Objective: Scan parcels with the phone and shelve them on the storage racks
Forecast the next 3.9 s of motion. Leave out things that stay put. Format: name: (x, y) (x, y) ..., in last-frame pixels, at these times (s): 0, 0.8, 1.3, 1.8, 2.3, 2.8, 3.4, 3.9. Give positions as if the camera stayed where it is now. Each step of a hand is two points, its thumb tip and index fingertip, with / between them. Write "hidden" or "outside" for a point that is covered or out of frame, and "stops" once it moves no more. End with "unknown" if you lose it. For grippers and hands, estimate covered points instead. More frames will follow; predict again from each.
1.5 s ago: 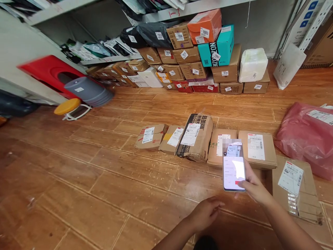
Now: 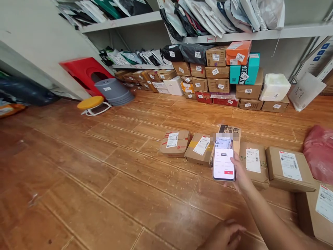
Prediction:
smartphone: (224, 159) (224, 158) (231, 163) (250, 167) (267, 171) (279, 147) (302, 145) (261, 161)
left hand: (238, 241)/(248, 234) (237, 243)/(246, 237) (238, 240)/(246, 236) (242, 235)/(249, 231) (253, 216)/(260, 213) (233, 221)/(238, 220) (244, 220)/(246, 218) (234, 160)/(236, 165)
right hand: (227, 158)/(224, 151) (226, 163)/(227, 148) (230, 173)/(234, 152) unknown

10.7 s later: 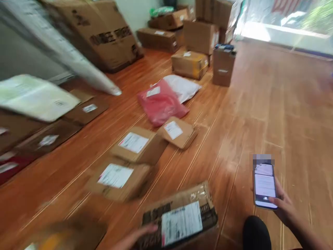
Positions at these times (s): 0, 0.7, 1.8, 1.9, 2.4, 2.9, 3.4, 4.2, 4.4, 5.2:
smartphone: (265, 183) (239, 196) (197, 196) (195, 199) (196, 198) (197, 199) outside outside outside outside
cardboard box with black print: (180, 219) (190, 221) (147, 220) (147, 221) (148, 220) (148, 221) (141, 222) (137, 219) (139, 217) (142, 218)
left hand: (164, 226)/(170, 229) outside/(181, 205) outside/(156, 227) outside/(157, 226) outside/(157, 227) outside/(156, 231) (100, 225)/(102, 219) (99, 235)/(103, 226) (100, 233)/(107, 224) (109, 230)/(116, 222)
right hand: (269, 196)/(265, 175) (238, 203)/(237, 183) (198, 217)/(198, 182) (197, 222)/(197, 185) (196, 226)/(199, 184) (195, 228)/(200, 187) outside outside outside outside/(143, 242)

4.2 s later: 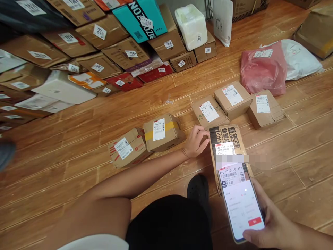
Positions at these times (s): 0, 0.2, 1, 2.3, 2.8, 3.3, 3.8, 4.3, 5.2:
smartphone: (240, 201) (241, 200) (247, 190) (248, 191) (238, 197) (237, 197) (238, 199) (238, 194) (244, 188)
right hand: (245, 244)/(234, 184) (244, 240)/(235, 179) (255, 213)/(249, 174) (248, 216)/(247, 172) (238, 226)/(239, 175) (236, 228)/(238, 176) (236, 229)/(238, 176) (242, 210)/(234, 179) (252, 206)/(242, 170)

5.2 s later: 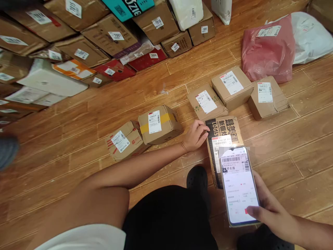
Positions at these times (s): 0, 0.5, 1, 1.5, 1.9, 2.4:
smartphone: (240, 186) (247, 184) (250, 186) (260, 177) (258, 178) (257, 177)
cardboard box with black print: (224, 144) (226, 148) (226, 149) (225, 152) stops
left hand: (207, 133)/(209, 132) (209, 133)/(210, 131) (209, 133)/(211, 131) (209, 133)/(210, 131) (209, 133)/(210, 131) (213, 142)/(215, 131)
right hand: (247, 206)/(238, 166) (254, 211)/(251, 163) (257, 209)/(254, 172) (265, 193)/(260, 162) (261, 197)/(258, 164) (261, 197)/(257, 163)

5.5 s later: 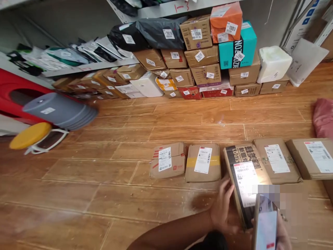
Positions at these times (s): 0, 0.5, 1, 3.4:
smartphone: hidden (219, 205) (197, 185) (160, 203)
cardboard box with black print: (248, 181) (249, 169) stops

